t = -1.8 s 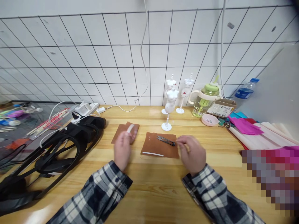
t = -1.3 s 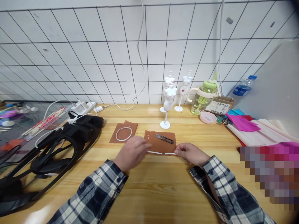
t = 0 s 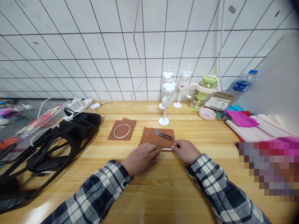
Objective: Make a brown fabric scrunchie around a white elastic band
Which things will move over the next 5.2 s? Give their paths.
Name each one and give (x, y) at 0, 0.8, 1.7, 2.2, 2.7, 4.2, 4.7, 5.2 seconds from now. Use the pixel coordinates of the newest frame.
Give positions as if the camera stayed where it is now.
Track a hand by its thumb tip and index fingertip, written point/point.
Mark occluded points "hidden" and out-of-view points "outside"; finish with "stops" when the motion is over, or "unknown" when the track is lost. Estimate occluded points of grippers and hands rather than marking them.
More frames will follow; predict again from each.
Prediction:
brown fabric piece: (157, 140) (157, 140) (158, 140) (156, 144) (155, 144) (149, 140) (146, 140) (147, 140)
black thread snips: (163, 135) (163, 135) (163, 135) (159, 138) (175, 136) (164, 157) (166, 152) (163, 140)
short white tape strip: (167, 149) (167, 150) (169, 151) (166, 157) (161, 157) (158, 154) hidden hidden
left hand: (157, 161)/(162, 152) (160, 163)/(164, 151) (158, 164)/(164, 151) (159, 161)/(159, 155) (156, 157)/(158, 154) (158, 164)/(160, 154) (156, 152)/(158, 151) (153, 146)/(155, 145)
right hand: (172, 146)/(174, 151) (171, 148)/(174, 151) (176, 147)/(181, 147) (160, 141)/(160, 139) (171, 138)/(169, 134) (167, 157)/(162, 157) (157, 152)/(157, 150) (163, 142)/(161, 142)

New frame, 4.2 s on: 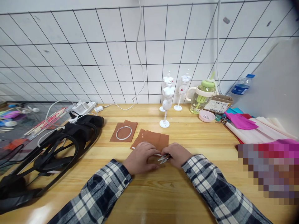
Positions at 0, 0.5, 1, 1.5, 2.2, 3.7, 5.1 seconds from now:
brown fabric piece: (150, 141) (147, 141) (148, 142) (148, 142) (148, 141) (150, 141) (164, 141)
black thread snips: (164, 158) (166, 153) (163, 141) (158, 146) (156, 149) (193, 132) (205, 133)
short white tape strip: (158, 155) hidden hidden hidden hidden hidden (155, 135)
left hand: (159, 165)/(160, 155) (157, 153)/(158, 152) (154, 147)/(156, 146) (154, 148)/(153, 147) (153, 149)/(152, 148) (147, 144)/(148, 143) (154, 154)/(148, 151)
right hand: (167, 159)/(162, 159) (158, 153)/(158, 151) (163, 143)/(162, 143) (159, 148)/(158, 148) (157, 150)/(157, 152) (191, 132)/(192, 131) (161, 152)/(162, 150)

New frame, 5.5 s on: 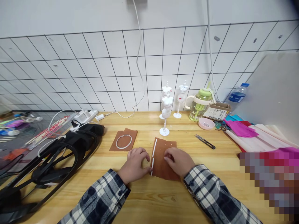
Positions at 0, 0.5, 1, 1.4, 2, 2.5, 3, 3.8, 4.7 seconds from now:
brown fabric piece: (164, 159) (163, 160) (167, 173) (162, 177) (159, 172) (161, 178) (162, 179) (154, 179) (160, 181)
short white tape strip: (154, 147) (154, 148) (159, 153) (159, 155) (158, 149) (157, 152) (158, 153) (153, 154) (158, 154)
left hand: (151, 170)/(149, 162) (151, 174)/(150, 163) (150, 177)/(155, 169) (156, 166)/(155, 164) (154, 158)/(155, 161) (156, 162)/(158, 164) (157, 162)/(158, 166) (148, 161)/(153, 163) (154, 163)/(157, 166)
right hand: (165, 159)/(163, 157) (164, 159)/(160, 148) (166, 154)/(168, 146) (166, 153)/(170, 156) (158, 160)/(154, 158) (159, 160)/(157, 160) (160, 160)/(159, 161) (156, 165)/(151, 158) (158, 164)/(157, 163)

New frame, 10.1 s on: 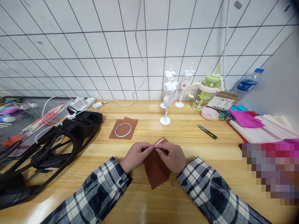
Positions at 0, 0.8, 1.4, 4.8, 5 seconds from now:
brown fabric piece: (156, 166) (156, 170) (157, 170) (151, 164) (151, 165)
small cardboard box: (223, 101) (223, 101) (223, 101) hidden (208, 120)

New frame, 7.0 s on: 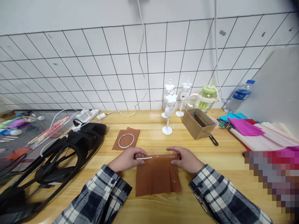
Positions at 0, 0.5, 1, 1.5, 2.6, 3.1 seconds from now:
brown fabric piece: (157, 175) (156, 171) (156, 172) (157, 172) (163, 169) (166, 170)
left hand: (145, 162)/(146, 156) (142, 156)/(144, 157) (142, 156)/(146, 158) (142, 158)/(150, 159) (162, 178)/(163, 156) (161, 176)/(163, 155)
right hand: (172, 163)/(167, 151) (173, 160)/(169, 154) (175, 159)/(169, 153) (177, 158)/(169, 159) (166, 171)/(164, 153) (176, 165)/(174, 155)

